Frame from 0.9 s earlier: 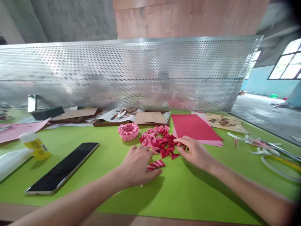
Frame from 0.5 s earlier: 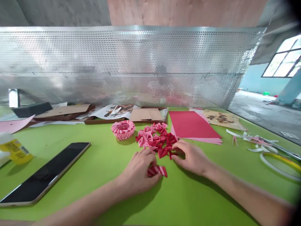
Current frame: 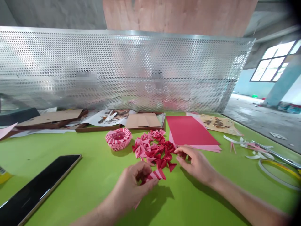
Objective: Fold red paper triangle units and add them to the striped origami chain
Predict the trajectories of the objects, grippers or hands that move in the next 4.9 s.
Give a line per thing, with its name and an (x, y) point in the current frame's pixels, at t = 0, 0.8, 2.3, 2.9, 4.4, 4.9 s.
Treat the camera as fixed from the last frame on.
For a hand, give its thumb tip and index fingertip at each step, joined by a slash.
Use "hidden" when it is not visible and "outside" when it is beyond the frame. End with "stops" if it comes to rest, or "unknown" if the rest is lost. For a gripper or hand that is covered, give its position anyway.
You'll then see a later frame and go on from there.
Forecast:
red and pink striped origami chain: (153, 178) (146, 173) (148, 162) (149, 165) (153, 161) (153, 159)
pink paper triangle unit: hidden (176, 146) (163, 156) (163, 160) (173, 151) (172, 150)
left hand: (159, 178)/(153, 181) (155, 172)/(154, 164) (161, 156)/(162, 157) (164, 161)/(167, 165) (165, 160)/(167, 154) (157, 156)/(164, 151)
right hand: (178, 157)/(175, 156) (180, 144)/(175, 145) (168, 161)/(168, 162) (166, 163)/(166, 161) (174, 152)/(174, 154) (174, 151)/(171, 147)

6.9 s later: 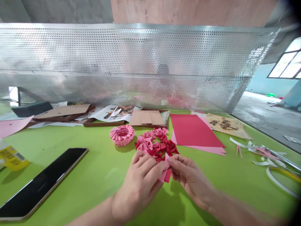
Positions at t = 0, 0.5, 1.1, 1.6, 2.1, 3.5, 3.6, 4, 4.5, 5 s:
red and pink striped origami chain: (161, 175) (149, 158) (153, 158) (157, 163) (156, 169) (158, 176) (158, 176) (158, 176) (157, 176) (158, 173)
pink paper triangle unit: (167, 161) (166, 161) (168, 163) (172, 162) (179, 160) (178, 175) (177, 176) (177, 177) (183, 181) (181, 182)
left hand: (163, 172)/(169, 167) (159, 159)/(160, 163) (165, 163)/(163, 159) (160, 158)/(167, 167) (167, 167)/(171, 168) (171, 177)/(173, 180) (171, 177)/(174, 180) (171, 178)/(173, 183) (171, 178)/(172, 188) (172, 175)/(171, 186)
right hand: (168, 160)/(169, 166) (172, 159)/(170, 161) (170, 168)/(166, 167) (177, 167)/(173, 165) (182, 164)/(179, 164) (181, 182)/(173, 177) (181, 181)/(173, 177) (181, 183)/(173, 181) (181, 186)/(174, 181) (179, 184)/(172, 178)

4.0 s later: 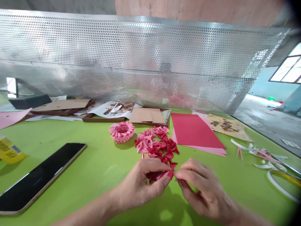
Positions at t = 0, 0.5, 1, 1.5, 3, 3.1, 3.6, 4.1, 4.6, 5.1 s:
red and pink striped origami chain: (158, 175) (157, 175) (159, 172) (158, 173) (159, 176) (159, 176) (158, 180) (156, 180) (157, 177) (163, 164)
pink paper triangle unit: (178, 176) (184, 181) (182, 182) (183, 183) (179, 176) (179, 178) (174, 168) (173, 166) (171, 162) (172, 162)
left hand: (172, 178)/(174, 183) (172, 178)/(172, 188) (173, 175)/(172, 186) (171, 175)/(173, 181) (173, 180)/(174, 189) (173, 179)/(174, 189) (169, 168)/(168, 184) (166, 162)/(172, 178) (165, 158)/(172, 175) (164, 168)/(172, 158)
right hand: (181, 183)/(174, 181) (182, 186)/(175, 181) (180, 185)/(173, 177) (182, 188)/(174, 180) (182, 181)/(179, 181) (183, 182)/(178, 181) (176, 170)/(171, 168) (175, 168)/(172, 170) (173, 164)/(169, 165) (174, 169)/(167, 158)

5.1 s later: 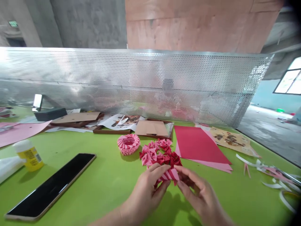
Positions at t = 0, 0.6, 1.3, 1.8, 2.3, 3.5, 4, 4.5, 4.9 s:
red and pink striped origami chain: (167, 176) (169, 179) (170, 181) (170, 181) (170, 184) (169, 182) (166, 178) (165, 181) (165, 182)
pink paper triangle unit: (175, 174) (176, 178) (176, 180) (177, 180) (178, 184) (178, 182) (176, 177) (175, 178) (173, 178)
left hand: (169, 180)/(175, 171) (170, 183)/(176, 173) (170, 185)/(178, 175) (170, 185)/(176, 175) (171, 189)/(179, 181) (171, 190)/(175, 168) (170, 183)/(174, 175) (170, 184)/(177, 176) (173, 178)/(174, 183)
right hand: (178, 181)/(171, 170) (178, 180)/(174, 182) (178, 184)/(175, 185) (178, 179)/(175, 184) (177, 182)/(178, 189) (176, 179)/(177, 187) (176, 182)/(172, 168) (175, 183)/(170, 173) (176, 181)/(171, 171)

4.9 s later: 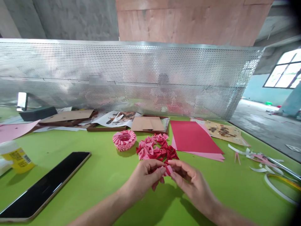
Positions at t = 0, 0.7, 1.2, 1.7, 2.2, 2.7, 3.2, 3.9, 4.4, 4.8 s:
red and pink striped origami chain: (161, 174) (149, 156) (150, 157) (153, 161) (155, 164) (157, 163) stops
pink paper triangle unit: (169, 169) (154, 152) (154, 153) (157, 156) (160, 157) (161, 158) (161, 157) (161, 158) (163, 161) (162, 159)
red paper triangle unit: hidden (173, 171) (174, 171) (173, 156) (170, 163) (169, 168) (168, 170) (180, 169) (171, 172) (168, 170)
left hand: (169, 169)/(170, 174) (156, 154)/(154, 161) (159, 158)/(159, 158) (164, 162)/(164, 165) (166, 167)/(166, 167) (167, 167)/(164, 174) (166, 166)/(160, 176) (167, 166)/(165, 172) (173, 173)/(170, 174) (170, 171)/(163, 177)
right hand: (172, 172)/(167, 163) (170, 172)/(175, 176) (175, 173)/(176, 177) (176, 157)/(178, 164) (173, 166)/(174, 174) (174, 174)/(172, 167) (173, 170)/(172, 174) (175, 171)/(175, 176) (174, 170)/(172, 167) (175, 169)/(170, 170)

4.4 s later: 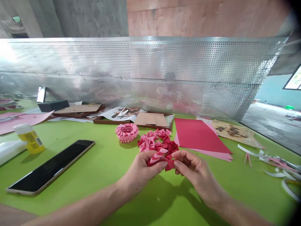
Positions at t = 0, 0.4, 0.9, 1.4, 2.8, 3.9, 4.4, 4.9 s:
red and pink striped origami chain: (157, 157) (157, 155) (156, 155) (157, 157) (161, 160) (161, 169) stops
pink paper triangle unit: (163, 152) (162, 150) (161, 149) (163, 151) (167, 155) (170, 164) (170, 169) (171, 171)
red paper triangle unit: (170, 163) (168, 161) (171, 160) (170, 159) (176, 167) (182, 159) (181, 166) (182, 168)
left hand: (172, 164)/(169, 166) (169, 162)/(162, 168) (170, 162)/(167, 165) (170, 163)/(167, 166) (173, 172)/(172, 169) (166, 161)/(173, 169) (168, 170)/(173, 173) unknown
right hand: (174, 161)/(172, 159) (175, 161)/(170, 161) (170, 165)/(164, 161) (174, 163)/(168, 156) (175, 171)/(170, 167) (183, 161)/(181, 164) (184, 169)/(181, 169) (184, 171)/(181, 172)

